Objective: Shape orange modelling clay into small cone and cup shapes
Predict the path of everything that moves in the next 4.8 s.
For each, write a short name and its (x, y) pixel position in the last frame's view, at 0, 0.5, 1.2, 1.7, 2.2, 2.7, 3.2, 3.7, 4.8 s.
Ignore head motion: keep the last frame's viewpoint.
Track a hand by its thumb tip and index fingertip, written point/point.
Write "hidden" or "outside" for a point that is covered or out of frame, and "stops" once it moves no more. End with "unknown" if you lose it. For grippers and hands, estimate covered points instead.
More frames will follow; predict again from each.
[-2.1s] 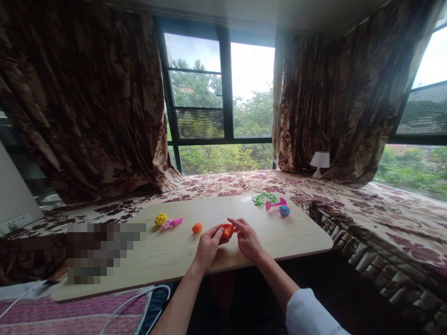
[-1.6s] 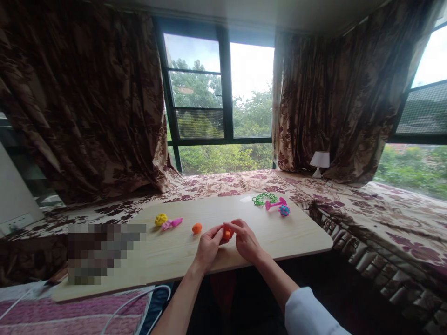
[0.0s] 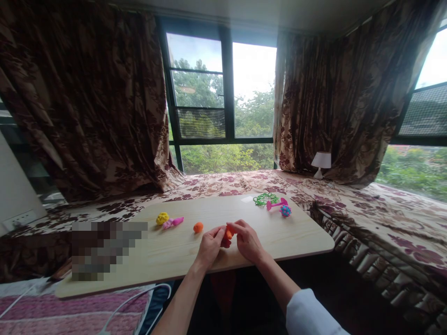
left hand: (226, 229)/(232, 229) (225, 227)/(227, 223) stops

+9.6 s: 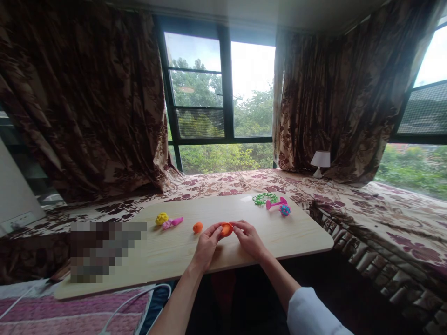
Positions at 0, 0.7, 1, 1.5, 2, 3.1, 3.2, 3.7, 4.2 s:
orange clay cone: (226, 230) (230, 231) (231, 232) (232, 234) (232, 235) (233, 235) (232, 235) (234, 238) (232, 235)
left hand: (222, 228)/(226, 223) (226, 230)/(230, 226) stops
right hand: (236, 228)/(229, 222) (236, 226)/(231, 227) (237, 225)/(233, 229) stops

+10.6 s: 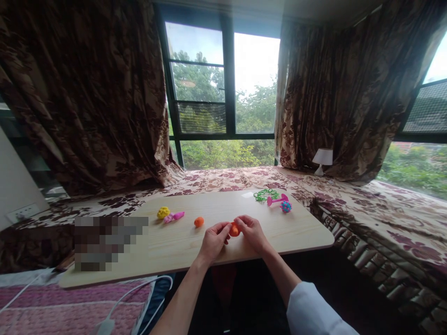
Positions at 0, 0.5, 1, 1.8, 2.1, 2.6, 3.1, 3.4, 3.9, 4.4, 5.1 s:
orange clay cone: (234, 229) (235, 227) (234, 228) (234, 229) (235, 230) (233, 229) (233, 228) (232, 229) (232, 230) (231, 230) (228, 221)
right hand: (239, 219)/(235, 224) (240, 217)/(236, 224) (239, 218)/(236, 224) (240, 219)/(236, 226) (240, 219)/(236, 225) (237, 221)/(233, 227) (238, 220)/(234, 226) (238, 221)/(234, 226) (237, 221)/(233, 225) (239, 218)/(230, 218) (232, 225)/(230, 216)

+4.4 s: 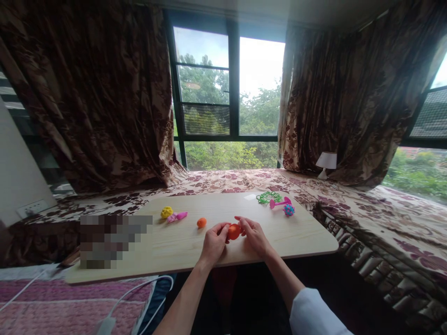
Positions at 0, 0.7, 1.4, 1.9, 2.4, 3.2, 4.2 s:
orange clay cone: (234, 232) (231, 223) (229, 231) stops
left hand: (230, 226)/(234, 224) (231, 228)/(234, 219) (225, 228)/(224, 221) (231, 231)/(233, 229) (230, 229)/(233, 230) (228, 233)/(230, 231) (203, 223)/(203, 215)
right hand: (243, 220)/(234, 220) (236, 227)/(233, 217) (247, 226)/(239, 222) (239, 238)/(235, 241) (244, 235)/(232, 233) (242, 236)/(234, 235) (246, 231)/(238, 227)

